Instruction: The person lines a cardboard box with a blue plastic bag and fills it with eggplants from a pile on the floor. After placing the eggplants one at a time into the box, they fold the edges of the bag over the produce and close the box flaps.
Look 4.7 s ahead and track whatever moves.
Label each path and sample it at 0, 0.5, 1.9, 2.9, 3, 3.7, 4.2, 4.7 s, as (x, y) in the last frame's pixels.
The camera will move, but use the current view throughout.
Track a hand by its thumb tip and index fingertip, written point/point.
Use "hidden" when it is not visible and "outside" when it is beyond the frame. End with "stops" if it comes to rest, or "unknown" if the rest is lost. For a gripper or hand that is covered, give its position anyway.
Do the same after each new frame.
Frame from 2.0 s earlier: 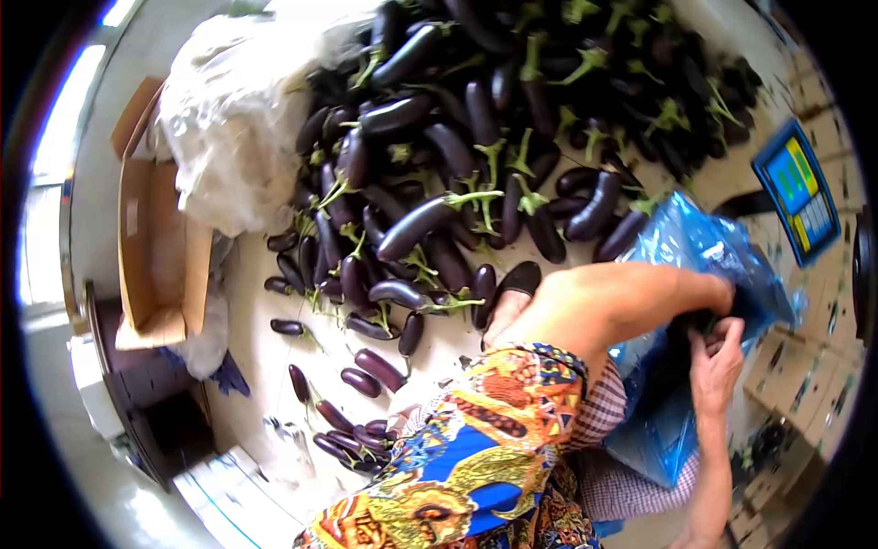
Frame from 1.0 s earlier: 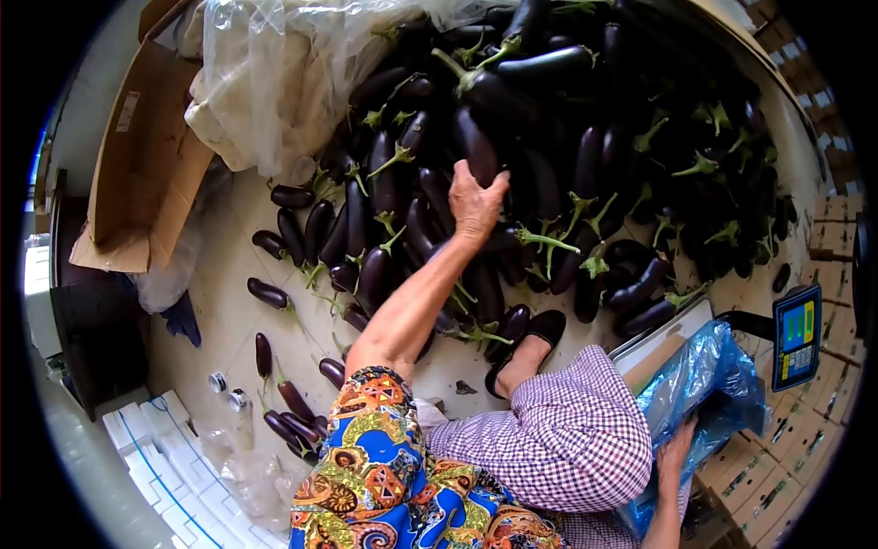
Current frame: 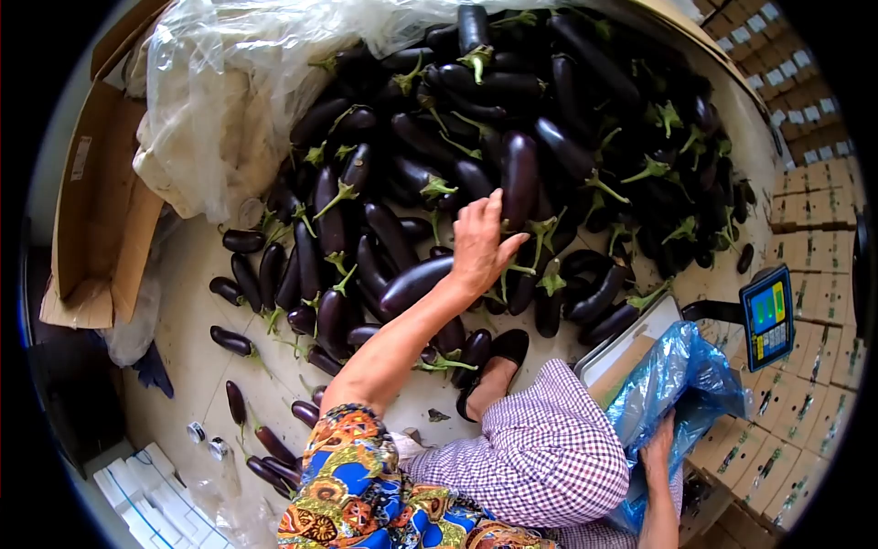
blue plastic bag: (675, 398) (673, 394) (671, 395) (674, 390) (676, 384) (676, 387) (663, 407) (658, 419)
long dark eggplant: (329, 213) (309, 265) (481, 320) (413, 147) stops
small curved eggplant: hidden hidden (361, 333) (323, 314) (324, 313) (349, 313) hidden hidden
long curved dark eggplant: hidden hidden hidden (307, 262) (307, 262) (307, 262) (337, 246) (725, 432)
left hand: (518, 231)/(499, 191) (346, 225)/(306, 213) (444, 330)/(471, 305) (351, 325)/(341, 297) (352, 322)/(342, 296) (341, 269)/(331, 258) (343, 269)/(326, 248) (697, 493)/(748, 501)
right hand: (641, 421)/(662, 400) (639, 422)/(662, 402) (637, 420)/(667, 399) (649, 414)/(664, 398) (647, 418)/(664, 400) (662, 414)/(670, 405) (643, 420)/(662, 399) (722, 452)/(705, 431)

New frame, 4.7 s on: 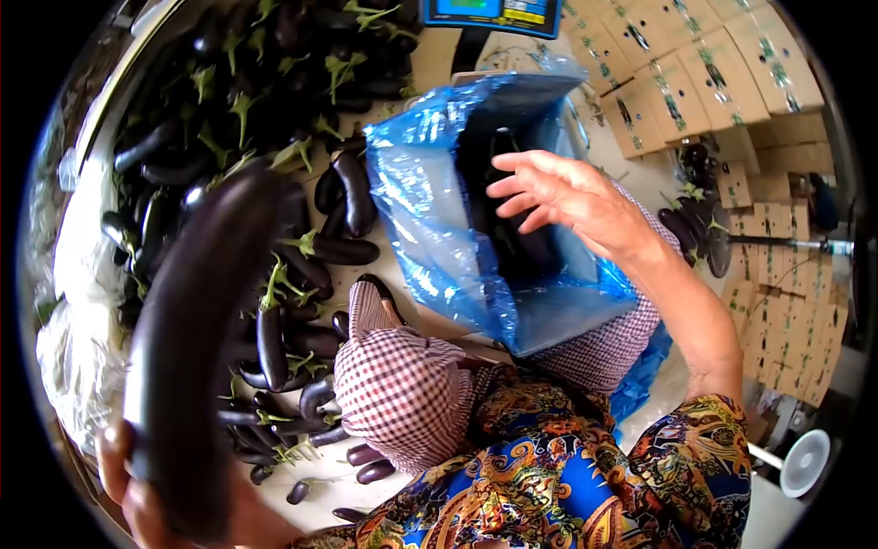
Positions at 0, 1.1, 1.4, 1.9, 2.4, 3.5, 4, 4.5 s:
blue plastic bag: (473, 220) (473, 220) (473, 220) (473, 220) (473, 220) (473, 220) (511, 202) (527, 208)
long curved dark eggplant: (192, 343) (518, 231) (511, 222) hidden hidden hidden hidden hidden
glossy dark eggplant: hidden hidden hidden (272, 418) (288, 409) (260, 262) (514, 169) (538, 171)
left hand: (184, 447)/(133, 460) (304, 359)/(302, 348) (310, 360)/(307, 351) (295, 452)/(291, 450) (295, 409)/(293, 416) (196, 257)/(241, 219) (509, 163)/(476, 128) (553, 163)/(499, 130)
right hand: (525, 169)/(500, 170) (482, 199)/(507, 175) (473, 180)/(482, 152) (486, 164)/(488, 147) (503, 195)/(508, 163) (601, 169)/(609, 144) (601, 169)/(612, 142) (642, 146)/(637, 152)

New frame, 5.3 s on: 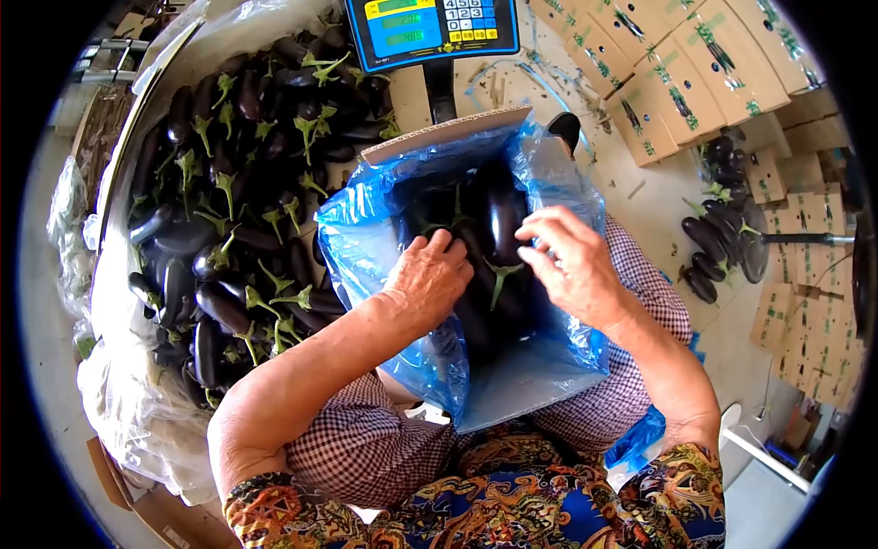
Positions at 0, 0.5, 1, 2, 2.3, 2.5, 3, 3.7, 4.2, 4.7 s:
blue plastic bag: (466, 281) (466, 281) (466, 281) (460, 231) (437, 233) (437, 239) (401, 280) (460, 294) stops
plump purple eggplant: (222, 307) (222, 307) (222, 307) (222, 307) (222, 307) (222, 307) (222, 307) (222, 307) (220, 304) (235, 325)
long scarred eggplant: hidden hidden hidden (299, 443) (303, 446) (293, 461) (233, 407) (246, 362) (308, 297) (327, 330)
left hand: (447, 292)/(457, 269) (464, 295)/(481, 248) (422, 300)/(436, 266) (317, 457)/(300, 462) (318, 456)/(313, 458) (301, 478)/(308, 472) (262, 430)/(231, 423) (298, 391)/(271, 347) (236, 313)/(216, 323) (258, 367)/(236, 333)
right hand: (526, 251)/(527, 237) (562, 222)/(564, 201) (561, 218)/(560, 202) (520, 236)/(520, 224) (493, 266)/(492, 259) (475, 272)/(475, 265) (395, 315)/(392, 309) (263, 358)/(266, 309) (324, 232)/(332, 249) (228, 344)/(250, 273)

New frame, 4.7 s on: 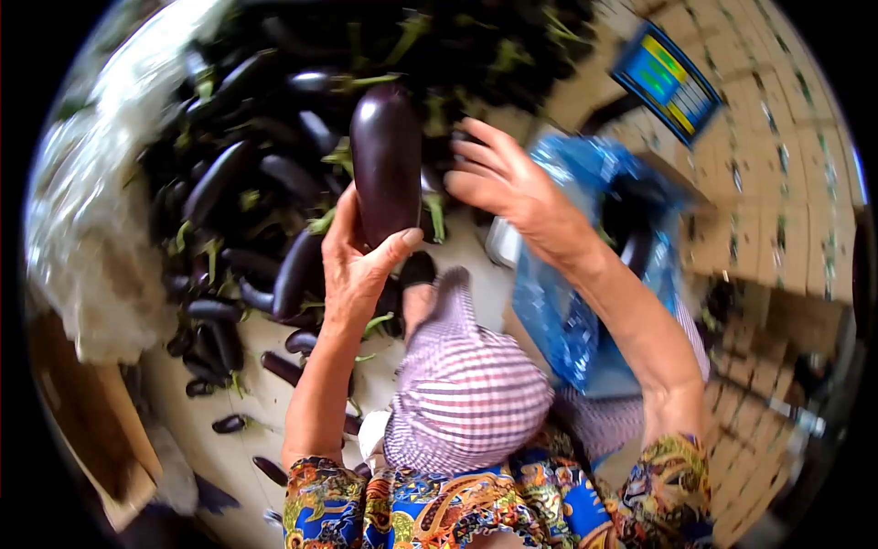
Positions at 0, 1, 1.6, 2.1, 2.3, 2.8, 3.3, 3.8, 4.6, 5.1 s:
plump purple eggplant: (387, 165) (646, 265) (688, 291) (639, 252) (645, 252) (690, 275) (588, 298) hidden hidden hidden
long scarred eggplant: (635, 254) (687, 286) (671, 296) (475, 195) (495, 201) (504, 164) (542, 209) (602, 199) (729, 277) (655, 262)
left hand: (425, 234)/(383, 175) (631, 271)/(666, 253) (629, 289)/(691, 226) (432, 240)/(381, 115) (457, 242)/(404, 127) (459, 218)/(399, 111) (484, 244)/(439, 154) (541, 247)/(494, 178) (657, 272)/(609, 254) (623, 306)/(617, 291)
right hand: (455, 182)/(472, 130) (653, 247)/(661, 229) (711, 274)/(694, 254) (662, 225)/(648, 219) (665, 228)/(652, 212) (656, 310)/(659, 281) (596, 309)/(607, 282) (584, 264)/(582, 256) (686, 287)/(663, 253) (628, 231)/(617, 237)

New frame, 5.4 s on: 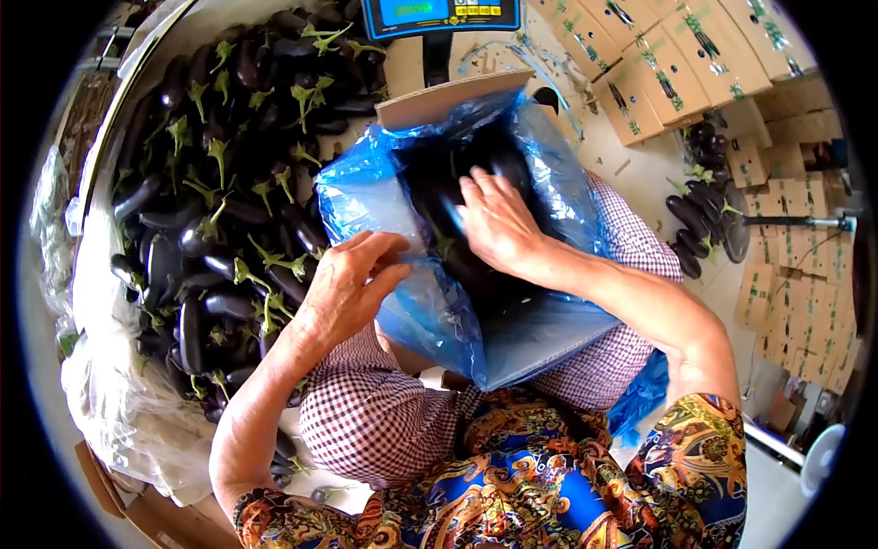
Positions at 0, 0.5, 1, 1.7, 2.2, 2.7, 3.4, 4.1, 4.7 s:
blue plastic bag: (466, 240) (465, 250) (453, 252) (453, 252) (453, 252) (453, 252) (477, 248) (468, 232) (467, 240)
long scarred eggplant: (446, 213) (422, 215) (455, 217) (512, 220) (537, 210) (456, 241) (448, 208) stops
curved purple eggplant: hidden hidden hidden (463, 223) (426, 231) (338, 191) (435, 188) (457, 195) (457, 168)
left hand: (401, 269)/(400, 244) (383, 246)/(384, 239) (322, 409)/(324, 405) (443, 282)/(460, 251) (383, 265)/(414, 192) (285, 239)/(296, 204) (411, 192)/(414, 196) (484, 263)/(488, 237) (390, 225)/(395, 219)
right hand: (466, 213)/(464, 176) (451, 221)/(443, 183) (447, 216)/(427, 168) (524, 205)/(525, 166) (522, 195)/(524, 158) (450, 281)/(468, 242) (484, 326)/(498, 316) (514, 270)/(510, 263) (576, 178)/(564, 167)

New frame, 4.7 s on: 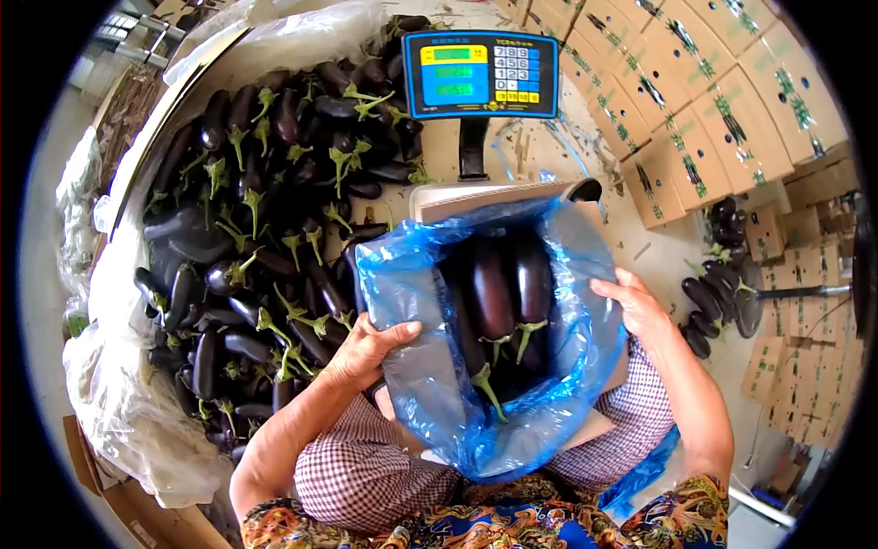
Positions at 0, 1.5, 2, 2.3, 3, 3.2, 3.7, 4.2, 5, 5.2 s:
blue plastic bag: (487, 336) (557, 284) (548, 274) (543, 256) (503, 234) (503, 236) (500, 229) (513, 225) (530, 198) (535, 194)
cardboard box with liner: (494, 329) (544, 288) (543, 279) (535, 277) (498, 248) (496, 245) (499, 230) (512, 232) (528, 211) (533, 204)
dark purple eggplant: hidden (391, 254) (339, 276) hidden hidden hidden hidden hidden hidden hidden
slender dark eggplant: (319, 480) (319, 480) (319, 480) (319, 480) (257, 468) hidden hidden hidden hidden hidden
reddish-purple eggplant: hidden (369, 511) (369, 511) (369, 511) (369, 511) (369, 511) (346, 522) (265, 525) (205, 504) (205, 504)
left hand: (418, 322)/(423, 312) (396, 258)/(383, 231) (349, 264)/(322, 231) (223, 374)/(215, 361) (271, 480)/(275, 467) (311, 511)/(308, 516) (345, 510)/(344, 513) (275, 504)/(269, 490) (272, 491)/(264, 505) (275, 497)/(264, 507)
right hand: (595, 284)/(586, 268) (631, 241)/(620, 245) (627, 238)/(618, 242) (639, 243)/(633, 247) (587, 315)/(588, 317) (584, 316)/(586, 318) (596, 312)/(599, 317) (617, 300)/(620, 306) (666, 274)/(671, 281) (671, 262)/(675, 270)

